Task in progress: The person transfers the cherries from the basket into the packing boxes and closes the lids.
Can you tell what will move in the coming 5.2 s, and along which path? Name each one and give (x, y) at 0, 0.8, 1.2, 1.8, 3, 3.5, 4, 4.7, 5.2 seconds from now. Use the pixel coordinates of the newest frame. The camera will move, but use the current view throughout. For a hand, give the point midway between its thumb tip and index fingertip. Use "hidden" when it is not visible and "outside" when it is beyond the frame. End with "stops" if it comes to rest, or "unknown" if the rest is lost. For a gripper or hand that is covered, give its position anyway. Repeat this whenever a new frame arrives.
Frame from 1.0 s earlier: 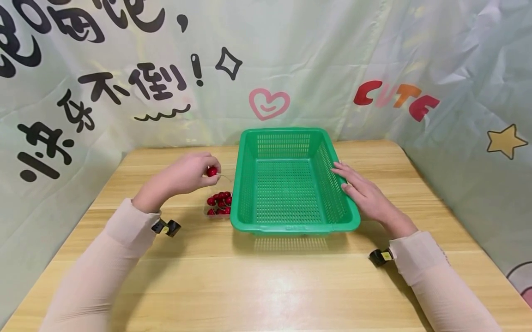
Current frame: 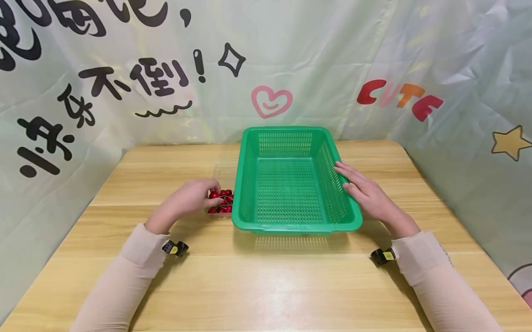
red cherry: hidden hidden hidden hidden hidden hidden hidden (315, 206) (316, 181)
left hand: (223, 199) (225, 184) (252, 166) (294, 152) (328, 211) (319, 225) (309, 227) (321, 213) (325, 188)

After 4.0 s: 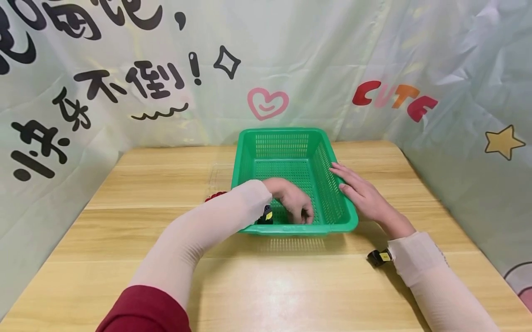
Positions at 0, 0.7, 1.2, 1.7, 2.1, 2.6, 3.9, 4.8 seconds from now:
red cherry: hidden (311, 207) (312, 182) (300, 166) (277, 161) (246, 160) (208, 189) hidden
left hand: (305, 228) (317, 213) (321, 189) (310, 172) (287, 167) (257, 165) (215, 191) (220, 186)

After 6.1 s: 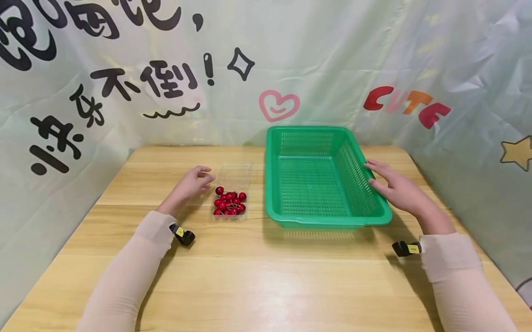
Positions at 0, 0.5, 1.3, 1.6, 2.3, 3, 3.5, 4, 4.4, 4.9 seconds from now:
left hand: (216, 173) (217, 177) (222, 182) (223, 181) (223, 183) (220, 179) (224, 178) (225, 197) (225, 208) (220, 209)
right hand: (371, 174) (337, 172) (253, 186) (234, 195) (217, 224) (227, 231) (226, 230) (221, 214) (229, 215) (232, 222)

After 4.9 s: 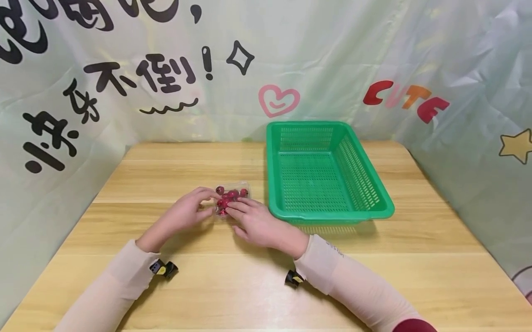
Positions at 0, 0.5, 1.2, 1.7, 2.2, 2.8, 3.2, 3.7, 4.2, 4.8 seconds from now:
left hand: (221, 206) (217, 211) (220, 210) (218, 212) (209, 212) (211, 194) (229, 198) (236, 202) stops
right hand: (233, 219) (235, 217) (234, 219) (233, 221) (235, 217) (235, 207) (241, 197) (243, 205) (239, 213) (237, 214)

